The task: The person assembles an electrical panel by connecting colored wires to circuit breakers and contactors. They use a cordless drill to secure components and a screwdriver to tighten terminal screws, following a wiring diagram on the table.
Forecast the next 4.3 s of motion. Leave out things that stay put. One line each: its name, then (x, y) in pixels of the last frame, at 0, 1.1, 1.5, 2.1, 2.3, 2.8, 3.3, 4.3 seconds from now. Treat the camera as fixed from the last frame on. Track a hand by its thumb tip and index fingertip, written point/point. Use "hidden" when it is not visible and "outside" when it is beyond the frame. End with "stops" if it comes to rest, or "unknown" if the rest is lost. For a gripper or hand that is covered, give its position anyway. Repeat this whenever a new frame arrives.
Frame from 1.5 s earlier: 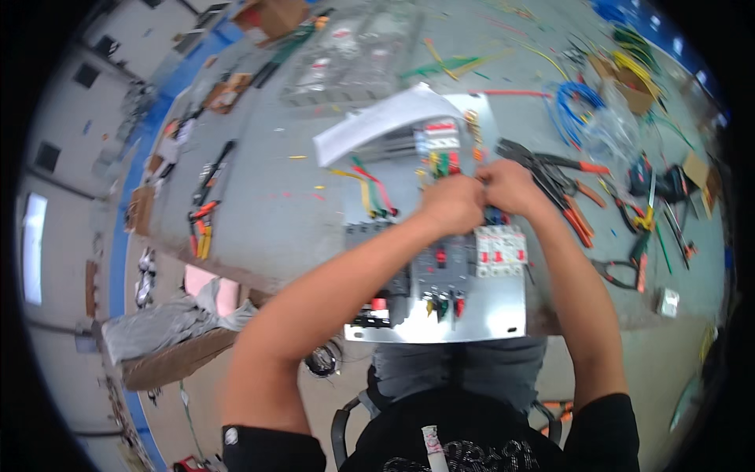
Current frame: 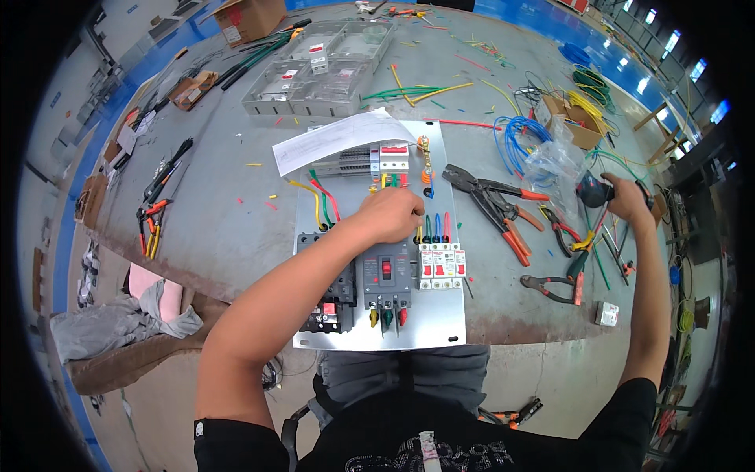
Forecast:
blue and black cordless drill: (604, 191) (545, 225) (522, 219) (502, 218) (499, 205) (494, 214) (521, 214) (487, 211)
left hand: (418, 221)/(418, 214) (454, 223)/(450, 223) (452, 221)/(447, 222) (445, 221)/(453, 219) (443, 223)/(452, 221) (442, 222)/(447, 221) (445, 226)/(449, 214) (439, 222)/(446, 221)
right hand: (616, 203)/(604, 175) (569, 268)/(574, 241) (556, 268)/(550, 228) (549, 253)/(527, 220) (545, 245)/(528, 217) (536, 251)/(525, 222) (557, 259)/(550, 226) (530, 253)/(516, 221)

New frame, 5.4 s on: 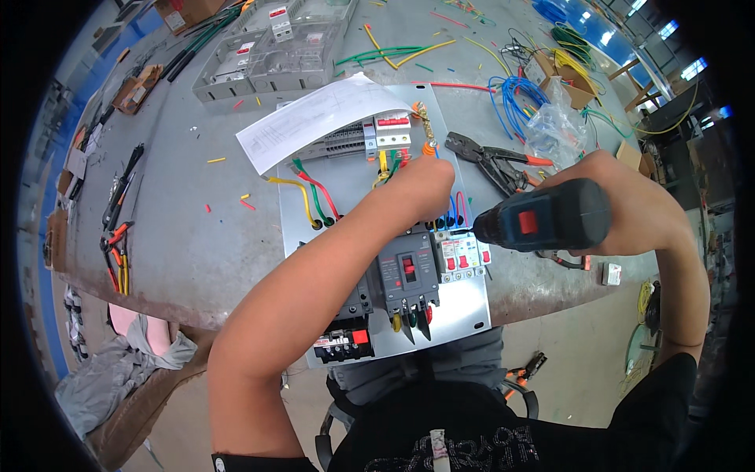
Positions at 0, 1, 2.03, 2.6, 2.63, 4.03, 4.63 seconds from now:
blue and black cordless drill: (544, 218) (539, 209) (525, 219) (520, 220) (517, 213) (586, 209) (586, 209)
left hand: (441, 205)/(432, 199) (434, 203)/(426, 197) (426, 198)/(428, 197) (426, 208)/(431, 201) (427, 206)/(432, 200) (442, 268)/(432, 238) (414, 201)/(418, 184)
right hand: (573, 247)/(559, 212) (568, 244)/(544, 200) (563, 253)/(531, 207) (555, 236)/(530, 186) (553, 234)/(529, 187) (539, 205)/(545, 196) (546, 253)/(563, 236)

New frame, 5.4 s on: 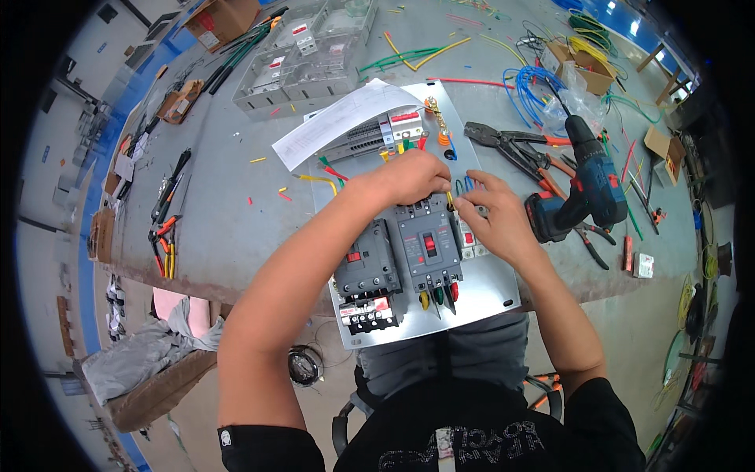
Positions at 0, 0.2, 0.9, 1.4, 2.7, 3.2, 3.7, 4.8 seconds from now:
left hand: (445, 188)/(444, 182) (447, 190)/(443, 184) (442, 188)/(440, 179) (445, 210)/(445, 183) (444, 194)/(449, 182) (445, 186)/(449, 182) stops
right hand: (460, 206)/(463, 200) (460, 209)/(462, 205) (474, 221)/(496, 177) (460, 269)/(493, 206) (497, 243)/(500, 196) (473, 180)/(472, 175) (464, 193)/(456, 177) (459, 182)/(449, 176)

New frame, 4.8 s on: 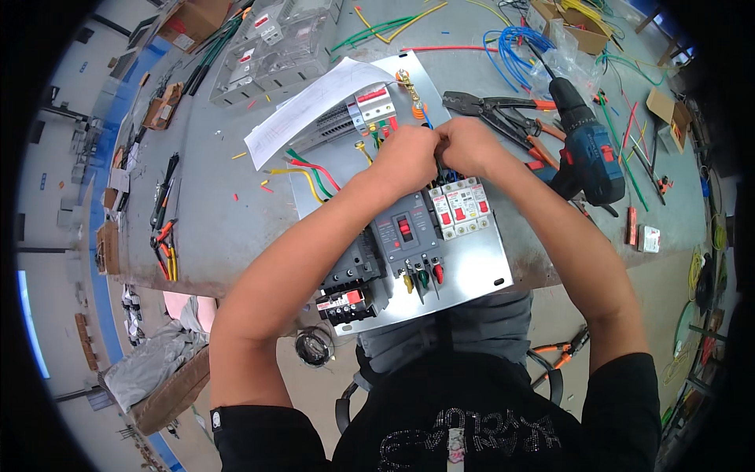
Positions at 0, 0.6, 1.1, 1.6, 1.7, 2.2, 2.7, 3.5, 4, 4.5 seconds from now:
left hand: (425, 155)/(433, 150) (418, 160)/(434, 155) (414, 162)/(435, 155) (413, 159)/(426, 151) (412, 158)/(416, 151) (414, 161)/(416, 155) (415, 155)/(420, 153) (433, 172)/(411, 169) (414, 167)/(408, 164) (421, 157)/(431, 145)
right hand: (443, 154)/(432, 147) (446, 154)/(447, 147) (443, 159)/(446, 151) (441, 156)/(440, 150) (444, 154)/(436, 144) (439, 166)/(432, 148) (434, 158)/(432, 152) (435, 156)/(439, 149) (433, 146)/(425, 135) (467, 159)/(458, 144)

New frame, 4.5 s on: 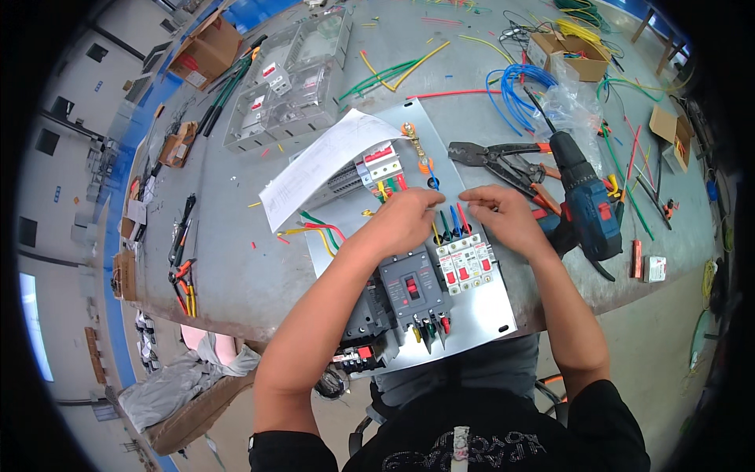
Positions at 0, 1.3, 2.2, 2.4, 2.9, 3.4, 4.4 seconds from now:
left hand: (428, 212)/(437, 198) (451, 213)/(444, 212) (445, 211)/(447, 206) (449, 214)/(447, 210) (449, 213)/(445, 211) (443, 217)/(446, 208) (323, 221)/(336, 202)
right hand: (472, 212)/(463, 196) (457, 228)/(457, 209) (465, 212)/(462, 204) (465, 214)/(462, 207) (464, 211)/(462, 207) (460, 215)/(461, 206) (447, 213)/(460, 204)

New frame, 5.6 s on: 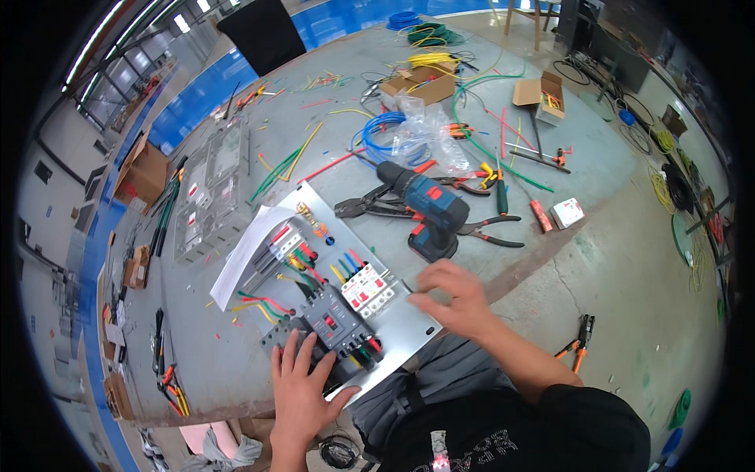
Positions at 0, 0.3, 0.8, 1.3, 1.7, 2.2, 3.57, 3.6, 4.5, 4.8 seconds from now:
blue and black cordless drill: (431, 203) (431, 203) (429, 201) (435, 196) (385, 213) (351, 255) (427, 200) (422, 203) (480, 170) (485, 173)
left hand: (352, 387)/(330, 360) (325, 382)/(317, 377) (303, 376)/(290, 363) (269, 345)/(259, 323) (274, 337)/(274, 319) (275, 337)/(277, 318) (256, 340)/(266, 328) (256, 342)/(266, 330) (243, 327)/(245, 315) (245, 304)/(243, 288)
right hand: (416, 298)/(424, 287) (499, 224)/(508, 211) (427, 243)/(426, 210) (435, 223)/(438, 201) (416, 239)/(407, 213) (388, 281)/(377, 242) (408, 229)/(413, 211) (410, 232)/(415, 213) (513, 199)/(513, 186) (513, 212)/(513, 207)

